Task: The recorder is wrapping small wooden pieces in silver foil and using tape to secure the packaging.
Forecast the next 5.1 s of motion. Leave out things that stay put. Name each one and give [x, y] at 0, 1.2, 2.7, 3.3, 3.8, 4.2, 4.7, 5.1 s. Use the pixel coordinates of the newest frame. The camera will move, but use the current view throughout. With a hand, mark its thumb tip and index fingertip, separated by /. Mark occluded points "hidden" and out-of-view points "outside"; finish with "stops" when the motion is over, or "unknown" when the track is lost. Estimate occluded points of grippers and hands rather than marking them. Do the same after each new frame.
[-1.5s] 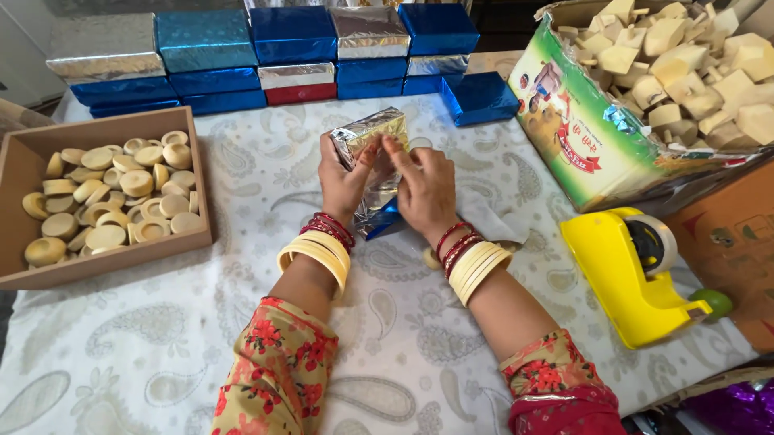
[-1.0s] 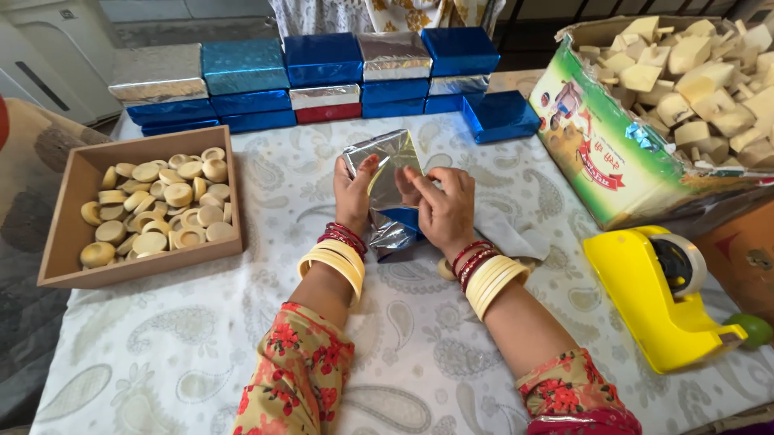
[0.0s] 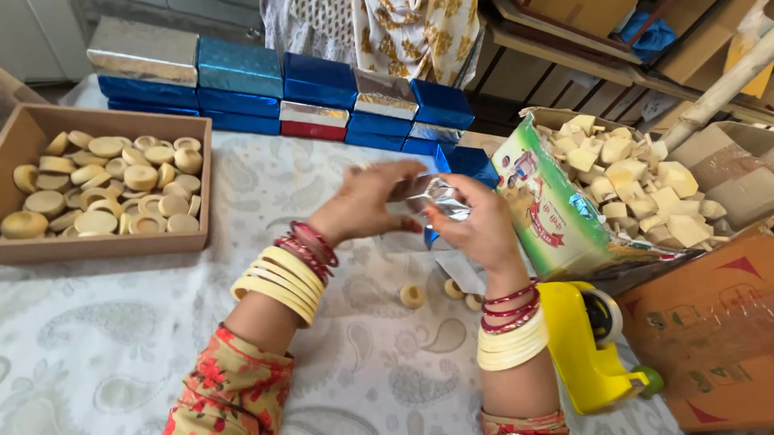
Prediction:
silver foil-wrapped box: [426, 203] [396, 217] [404, 231] [395, 259] [385, 268] [389, 269] [387, 275] [392, 275]
left hand: [420, 221]/[417, 157] [400, 193]/[397, 185] [411, 209]/[408, 199] [412, 215]/[413, 204] [397, 213]/[401, 210] [427, 236]/[395, 224] [412, 230]/[416, 230] [420, 237]/[415, 233]
right hand: [428, 211]/[436, 185] [422, 201]/[418, 193] [428, 206]/[423, 198] [430, 230]/[436, 218] [443, 254]/[441, 243] [435, 264]/[431, 256] [432, 239]/[430, 228] [431, 234]/[425, 218]

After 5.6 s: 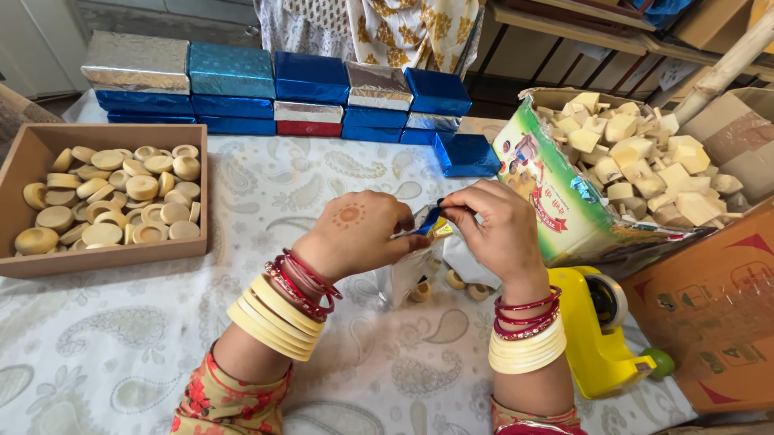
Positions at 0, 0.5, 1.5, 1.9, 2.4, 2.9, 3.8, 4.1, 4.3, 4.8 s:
silver foil-wrapped box: [405, 256] [396, 252] [397, 237] [392, 229] [389, 224] [387, 221] [391, 222] [387, 224] stops
left hand: [425, 243]/[401, 238] [404, 201]/[387, 202] [399, 245]/[387, 182] [389, 212]/[382, 197] [384, 207]/[375, 197] [390, 215]/[368, 180] [386, 214]/[368, 184] [406, 210]/[384, 169] [389, 197]/[384, 186] [377, 216]/[368, 173]
right hand: [444, 212]/[449, 203] [441, 214]/[447, 206] [419, 208]/[422, 201] [411, 203]/[438, 155] [402, 221]/[400, 214] [403, 217]/[398, 198] [409, 214]/[398, 201] [400, 222]/[389, 212] [402, 222]/[389, 207] [396, 230]/[389, 212]

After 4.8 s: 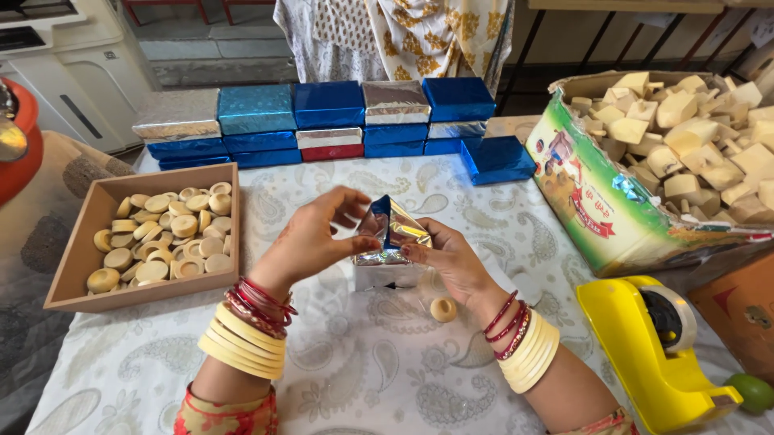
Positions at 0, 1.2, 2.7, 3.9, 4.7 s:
silver foil-wrapped box: [389, 247] [390, 248] [393, 258] [387, 243] [377, 231]
left hand: [378, 238]/[368, 196] [382, 242]/[384, 232] [385, 262]/[391, 231] [381, 234]/[385, 209] [376, 215]/[363, 206]
right hand: [404, 250]/[398, 232] [409, 246]/[405, 225] [410, 260]/[404, 229] [402, 251]/[417, 210] [399, 245]/[408, 203]

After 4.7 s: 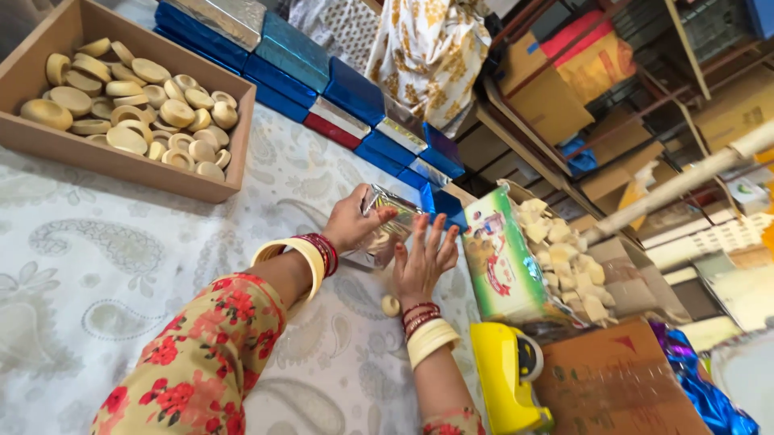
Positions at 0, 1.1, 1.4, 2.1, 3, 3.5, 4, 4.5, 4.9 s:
silver foil-wrapped box: [382, 226] [403, 238] [417, 235] [482, 239] [417, 217] [424, 205] [487, 191] [518, 190] [483, 203]
left hand: [393, 214]/[376, 200] [396, 227]/[371, 211] [397, 229]/[374, 211] [390, 223]/[370, 204] [400, 215]/[374, 209] [398, 215]/[376, 204] [399, 217]/[378, 203] [380, 186]/[368, 165] [346, 169]/[336, 156]
right hand: [397, 245]/[418, 216] [545, 392]/[537, 401] [545, 402]/[547, 401] outside/[563, 424] [537, 367]/[572, 345] [402, 218]/[430, 197] [407, 222]/[445, 200] [406, 228]/[417, 211] [389, 231]/[403, 214]

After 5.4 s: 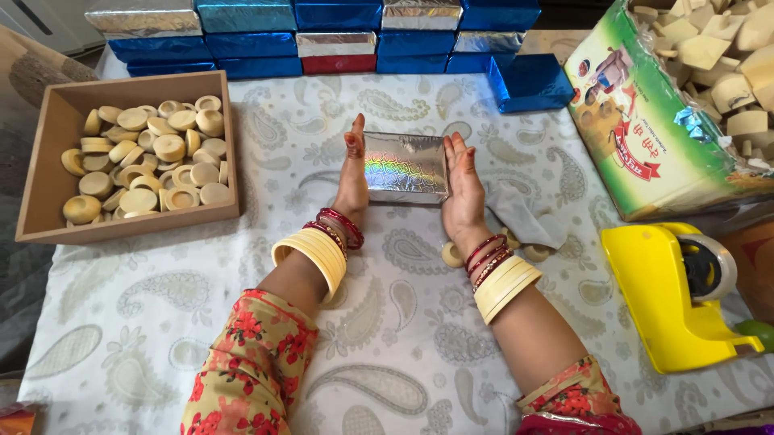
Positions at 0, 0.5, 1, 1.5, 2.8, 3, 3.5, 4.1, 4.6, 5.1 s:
silver foil-wrapped box: [405, 167] [442, 194] [442, 194] [419, 202] [431, 93] [434, 91] [434, 89] [456, 95] stops
small white cloth: [520, 220] [520, 220] [520, 220] [520, 220] hidden hidden hidden hidden [456, 226] [501, 212]
left hand: [345, 137]/[357, 116] [304, 140]/[315, 118] [318, 139]/[306, 125] [396, 164]/[356, 143] [391, 173]/[380, 158] [391, 173]/[380, 158] [392, 177]/[381, 159] [399, 176]/[390, 159] [398, 194]/[398, 188] [379, 179]/[379, 171]
right hand: [473, 150]/[451, 133] [496, 141]/[474, 121] [487, 138]/[444, 149] [437, 167]/[434, 161] [412, 144]/[423, 92] [413, 141]/[411, 99] [415, 145]/[420, 99] [415, 161]/[421, 134] [450, 285]/[445, 235] [519, 214]/[521, 203]

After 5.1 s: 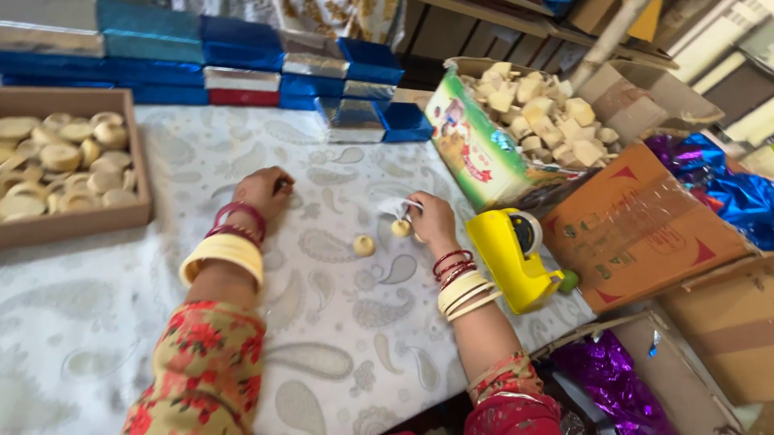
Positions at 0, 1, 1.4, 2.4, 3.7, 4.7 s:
small white cloth: [397, 208] [395, 304] [395, 304] [395, 304] [331, 220] [332, 217]
handful of faceted wooden tops: hidden hidden hidden [400, 171] [301, 205] [245, 194]
left hand: [292, 189]/[292, 182] [277, 187]/[276, 181] [289, 188]/[287, 183] [299, 176]/[290, 175] [308, 201]/[293, 188] [304, 185]/[285, 175]
right hand: [410, 207]/[410, 200] [549, 155]/[574, 120] [546, 147]/[569, 124] [403, 195]/[397, 149] [330, 253]/[319, 230] [331, 222]/[325, 213]

